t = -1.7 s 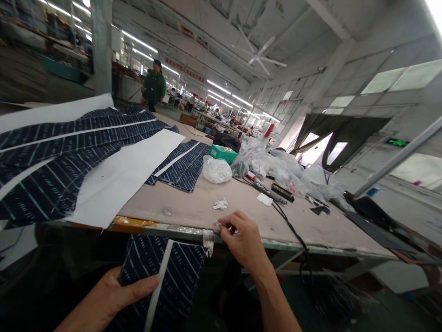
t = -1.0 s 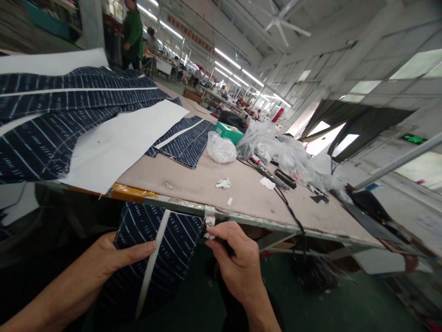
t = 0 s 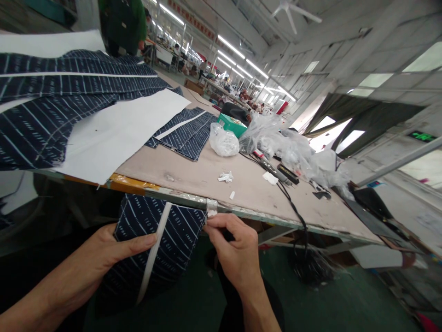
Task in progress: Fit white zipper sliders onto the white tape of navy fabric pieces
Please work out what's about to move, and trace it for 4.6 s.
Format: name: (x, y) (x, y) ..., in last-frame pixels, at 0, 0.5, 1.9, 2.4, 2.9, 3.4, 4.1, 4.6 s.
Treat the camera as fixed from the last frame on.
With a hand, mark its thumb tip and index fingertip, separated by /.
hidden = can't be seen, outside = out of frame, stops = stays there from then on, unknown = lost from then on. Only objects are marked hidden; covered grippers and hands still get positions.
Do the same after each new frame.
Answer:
navy patterned fabric piece with white zipper tape: (155, 247) (158, 248) (204, 272) (197, 259) (196, 262) (196, 261) (197, 258) (200, 249)
left hand: (162, 233)/(168, 225) (163, 238)/(169, 227) (217, 245)/(206, 250) (209, 229)/(198, 250) (207, 225)/(190, 247) (212, 226)/(208, 241) (214, 225)/(207, 239) (215, 224)/(212, 235)
right hand: (209, 225)/(204, 229) (211, 225)/(210, 221) (220, 265)/(214, 264) (219, 246)/(213, 255) (220, 231)/(221, 251) (218, 231)/(219, 249) (218, 228)/(220, 246) (218, 224)/(217, 242)

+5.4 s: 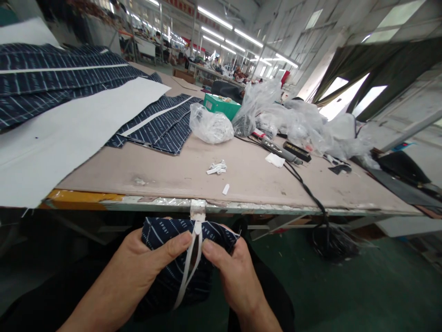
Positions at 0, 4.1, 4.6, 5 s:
navy patterned fabric piece with white zipper tape: (185, 269) hidden hidden (176, 302)
white zipper slider: hidden (193, 240) (197, 227) (198, 228)
right hand: (199, 244)/(199, 243) (187, 243)/(195, 242) (184, 231)/(194, 226) (214, 287)/(212, 236)

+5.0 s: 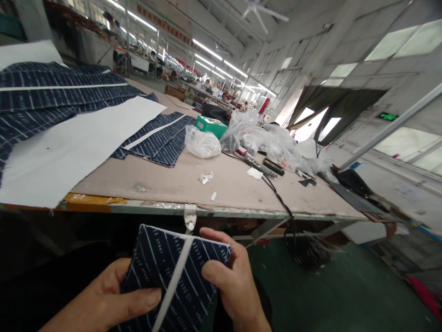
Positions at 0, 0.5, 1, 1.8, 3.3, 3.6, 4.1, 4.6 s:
navy patterned fabric piece with white zipper tape: (175, 279) (186, 287) (180, 275) (173, 273) (181, 262) (181, 262) (183, 259) (184, 253)
right hand: (205, 262)/(203, 232) (197, 265)/(191, 264) (187, 272)/(189, 272) (198, 236)/(200, 252) (196, 227)/(195, 249) (196, 226)/(194, 245) (195, 233)/(191, 237) (193, 231)/(190, 240)

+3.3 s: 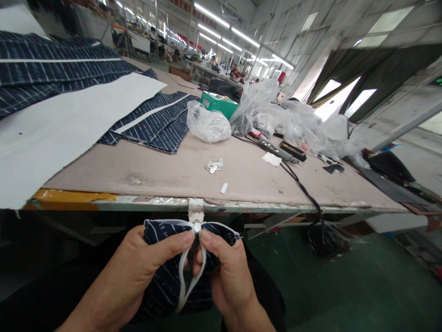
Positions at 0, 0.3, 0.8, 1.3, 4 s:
navy patterned fabric piece with white zipper tape: (184, 277) (182, 278) (186, 270) (186, 265) (194, 276)
left hand: (200, 235)/(196, 249) (200, 228)/(193, 249) (197, 231)/(195, 236) (202, 227)/(198, 232) (191, 253)/(190, 258)
right hand: (201, 230)/(201, 256) (202, 229)/(200, 252) (200, 236)/(198, 239) (198, 236)/(195, 245) (209, 242)/(207, 263)

